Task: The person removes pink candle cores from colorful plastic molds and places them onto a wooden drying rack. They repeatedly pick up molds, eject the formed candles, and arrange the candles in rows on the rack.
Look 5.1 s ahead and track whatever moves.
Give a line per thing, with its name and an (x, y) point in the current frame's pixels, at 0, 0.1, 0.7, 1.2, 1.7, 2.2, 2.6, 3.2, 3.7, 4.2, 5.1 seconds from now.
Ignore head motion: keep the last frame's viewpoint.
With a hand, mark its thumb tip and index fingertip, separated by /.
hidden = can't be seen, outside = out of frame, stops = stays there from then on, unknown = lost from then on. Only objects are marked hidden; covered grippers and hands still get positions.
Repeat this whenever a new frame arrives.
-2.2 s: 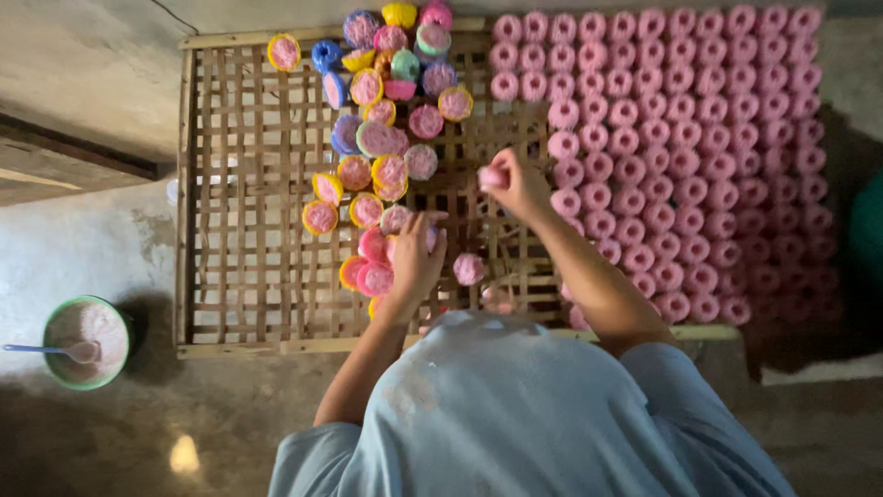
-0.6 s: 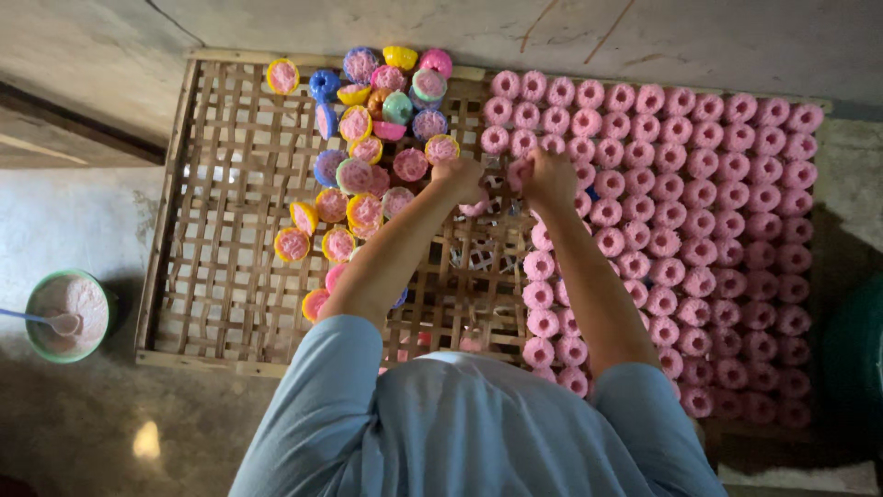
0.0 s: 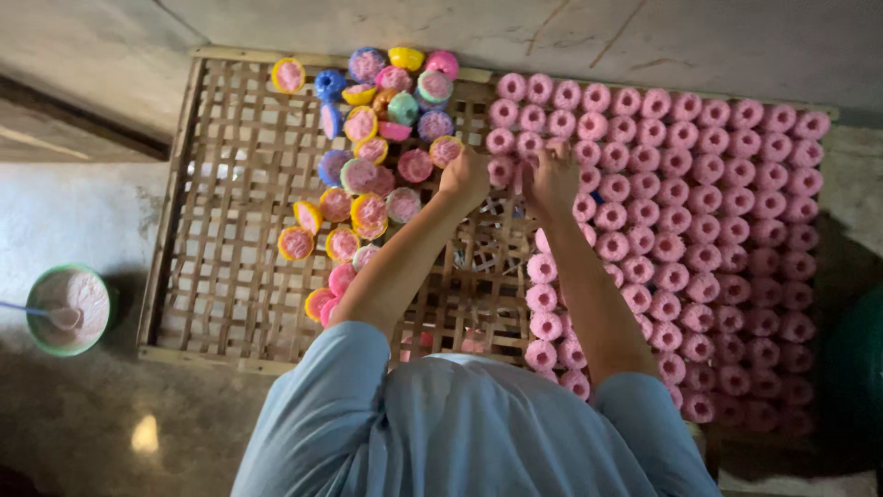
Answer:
yellow plastic mold: (446, 150) (446, 150) (467, 254) (525, 289) (585, 309) hidden hidden hidden hidden hidden hidden
pink plastic mold: (415, 166) (415, 166) (429, 234) (426, 233) (560, 300) hidden hidden hidden hidden hidden hidden
blue plastic mold: (396, 294) (396, 294) (396, 294) (396, 294) (396, 294) (390, 291) (384, 297) (460, 295) (458, 326) stops
green plastic mold: (367, 258) (367, 258) (367, 258) (367, 258) (367, 258) (367, 258) (367, 258) (385, 252) (382, 249) (378, 255) (478, 299)
yellow plastic mold: hidden hidden hidden hidden (377, 310) (377, 310) (377, 310) (377, 310) (377, 310) (377, 310) (406, 285)
left hand: (488, 168)/(486, 166) (458, 184)/(458, 171) (432, 247)/(424, 218) (421, 236)/(428, 214) (529, 355)/(537, 303) (408, 322)/(408, 291) (376, 310)/(377, 274) (386, 268)/(376, 226) (376, 265)/(383, 249) (374, 268)/(384, 222) (419, 302)/(416, 259)
right hand: (516, 150)/(524, 146) (472, 153)/(476, 140) (471, 251)/(472, 231) (539, 306)/(540, 281) (582, 323)/(578, 299) (750, 306)/(784, 286) (397, 281)/(401, 271) (467, 299)/(493, 280) (418, 277)/(418, 270) (380, 251)/(389, 235) (492, 299)/(502, 281)

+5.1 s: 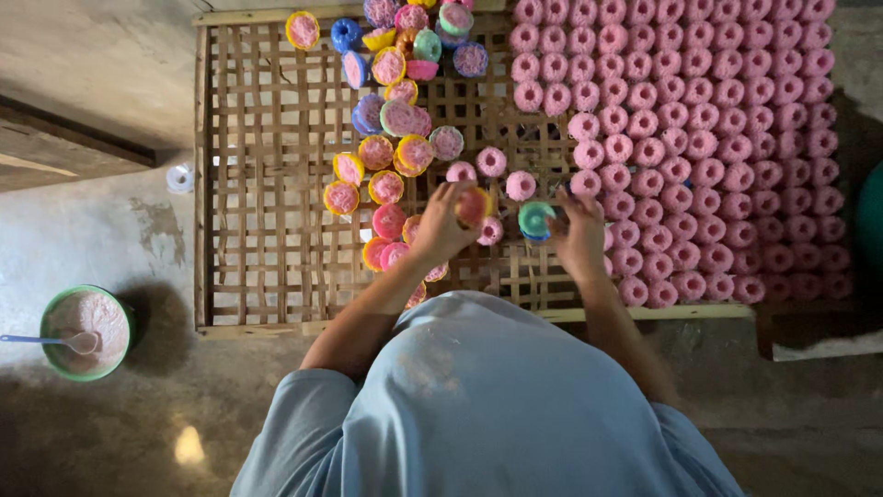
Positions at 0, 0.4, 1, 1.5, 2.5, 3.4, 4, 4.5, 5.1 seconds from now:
blue plastic mold: (535, 235) hidden hidden hidden hidden hidden (504, 229) hidden hidden
green plastic mold: (535, 218) (530, 220) (521, 223) (521, 223) hidden hidden (496, 225) hidden hidden
yellow plastic mold: (473, 207) (478, 199) (544, 214) (530, 220) (530, 220) hidden (491, 221) hidden hidden
yellow plastic mold: hidden hidden (425, 230) (512, 157) (568, 165) hidden (483, 219) hidden hidden
yellow plastic mold: (435, 269) (435, 269) (435, 269) (435, 269) hidden (535, 220) (562, 212) (589, 267) hidden
left hand: (483, 226)/(474, 184) (477, 226)/(479, 173) (426, 244)/(428, 219) (483, 243)/(468, 167) (473, 210)/(473, 145) (539, 251)/(550, 190) (502, 240)/(488, 189) (551, 278)/(602, 218) (416, 228)/(399, 190)
right hand: (549, 216)/(556, 196) (487, 209)/(489, 196) (552, 214)/(555, 203) (511, 175)/(521, 161) (557, 179)/(574, 172) (553, 228)/(546, 213) (550, 231)/(572, 211) (606, 251)/(587, 229) (789, 141)/(790, 127)

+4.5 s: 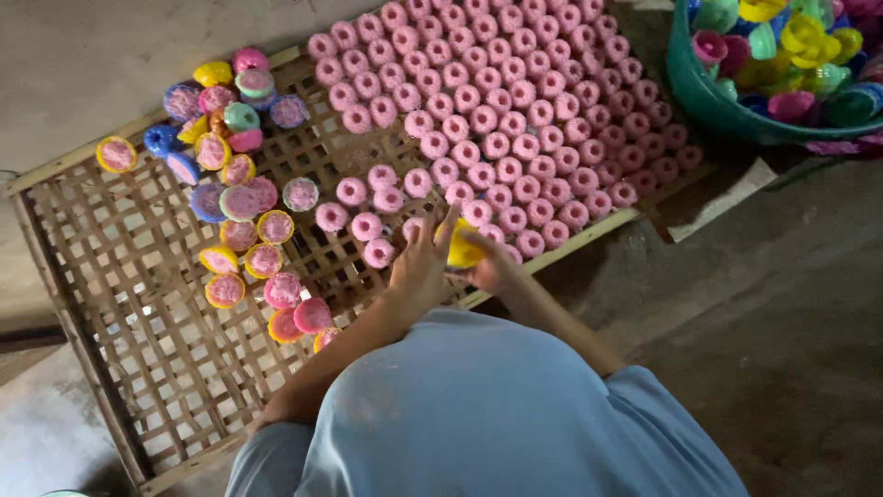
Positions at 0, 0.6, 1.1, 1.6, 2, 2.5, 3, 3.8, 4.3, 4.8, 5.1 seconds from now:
yellow plastic mold: (263, 261) (263, 261) (263, 259) (271, 258) (328, 244) (394, 209) (358, 314) hidden hidden hidden hidden
green plastic mold: (301, 195) (301, 195) (292, 199) (324, 266) (342, 312) (342, 312) hidden hidden hidden hidden hidden
yellow plastic mold: (275, 226) (275, 226) (275, 226) (275, 226) (275, 226) (268, 224) (285, 220) (411, 250) (395, 274) (548, 105) hidden
left hand: (440, 271)/(449, 200) (306, 285)/(271, 259) (287, 267)/(244, 245) (287, 258)/(249, 242) (341, 264)/(310, 226) (302, 248)/(274, 211) (286, 233)/(267, 206) (409, 246)/(410, 232) (374, 261)/(389, 262) (277, 230)/(274, 215) (321, 207)/(317, 190)
right hand: (475, 224)/(457, 212) (561, 66)/(560, 54) (281, 186)/(282, 175) (329, 259)/(317, 233) (371, 253)/(366, 247) (379, 230)/(405, 211) (351, 297)/(339, 281) (424, 270)/(415, 236) (405, 284)/(402, 255) (537, 112)/(554, 105) (451, 134)/(452, 118)

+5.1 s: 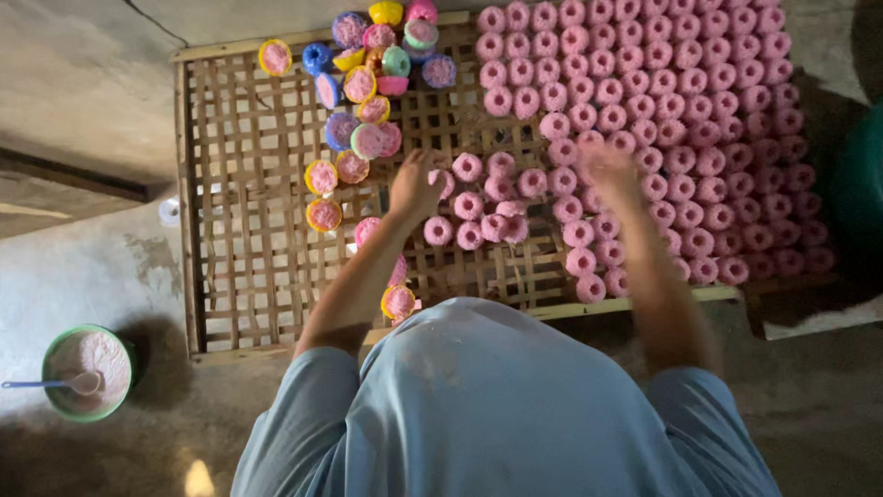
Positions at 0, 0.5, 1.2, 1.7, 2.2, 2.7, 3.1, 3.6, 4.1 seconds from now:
pink ring candle: (501, 164) (501, 164) (499, 166) (508, 169) (532, 154) (505, 157) stops
pink ring candle: (468, 167) (468, 167) (468, 167) (468, 167) (468, 167) (468, 167) (440, 182) (503, 180) (500, 179)
pink ring candle: (440, 182) (450, 159) (479, 141) (499, 129) stops
pink ring candle: (533, 182) (531, 135) (530, 126) stops
left hand: (442, 173)/(444, 155) (455, 162)/(457, 145) (477, 163)/(466, 132) (507, 122)/(490, 109) (479, 137)/(479, 122) (430, 178)/(430, 160) (442, 183)/(440, 163) (509, 186)/(494, 168) (502, 183)/(492, 164)
right hand: (595, 149)/(601, 134) (528, 128)/(533, 104) (503, 153)/(508, 150) (510, 152)/(517, 137) (534, 149)/(535, 135) (494, 156)/(504, 137) (496, 181)/(504, 170) (527, 211)/(533, 201) (503, 194)/(509, 187)

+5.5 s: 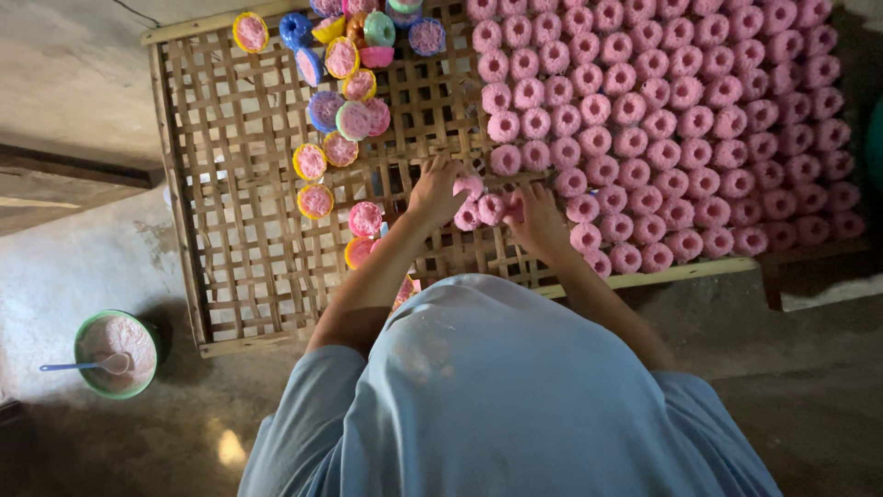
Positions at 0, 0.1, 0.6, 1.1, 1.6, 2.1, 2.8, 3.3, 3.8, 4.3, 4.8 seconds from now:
pink ring candle: (466, 217) (466, 217) (466, 217) (466, 217) (466, 217) (466, 217) (466, 217) (466, 217) (466, 217) (500, 222) (528, 215)
pink ring candle: (468, 186) (471, 186) (514, 185) (512, 188) (512, 188) (513, 189) hidden hidden hidden hidden hidden
pink ring candle: (513, 203) (515, 207) (549, 202) (545, 188) (535, 154) (537, 152) hidden hidden hidden hidden hidden
left hand: (466, 194)/(463, 170) (470, 194)/(464, 172) (516, 183)/(509, 169) (494, 169)/(497, 157) (507, 152)/(500, 132) (492, 235)/(496, 206) (476, 220)/(481, 202) (496, 204)/(502, 184) (463, 210)/(467, 189) (498, 222)/(491, 211) (520, 226)/(528, 202)
right hand: (512, 213)/(516, 196) (513, 216)/(525, 200) (547, 202)/(563, 187) (548, 175)/(558, 160) (537, 136)/(543, 130) (520, 182)/(514, 171) (512, 202)/(518, 191) (503, 210)/(518, 201) (557, 212)/(568, 205) (569, 233)/(576, 226) (559, 214)/(566, 195)

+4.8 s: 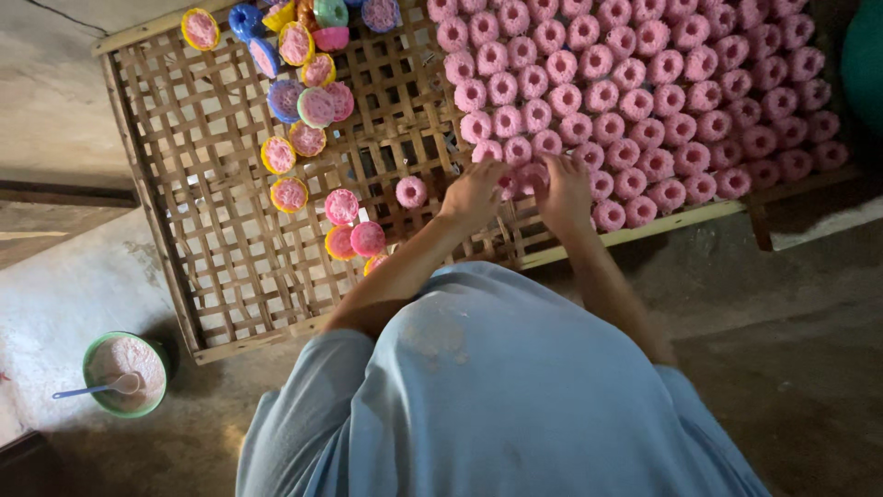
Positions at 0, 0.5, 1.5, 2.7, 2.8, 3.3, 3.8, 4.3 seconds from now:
pink plastic mold: (341, 207) (341, 207) (347, 206) (491, 194) (599, 135) hidden hidden hidden
pink plastic mold: (367, 239) (367, 239) (367, 239) (383, 244) (380, 239) (506, 211) (497, 224) (373, 213)
pink ring candle: (411, 192) (411, 192) (528, 211) hidden hidden hidden hidden hidden
left hand: (498, 195)/(503, 170) (491, 204)/(501, 170) (363, 219)/(335, 188) (390, 257)/(381, 220) (391, 253)/(381, 216) (511, 242)/(503, 191) (427, 237)/(426, 207) (395, 219)/(371, 182)
right hand: (534, 178)/(539, 157) (531, 171)/(539, 154) (513, 210)/(530, 192) (492, 213)/(504, 191) (609, 153)/(630, 139) (526, 221)/(521, 212) (473, 247)/(496, 232) (468, 232)/(477, 217)

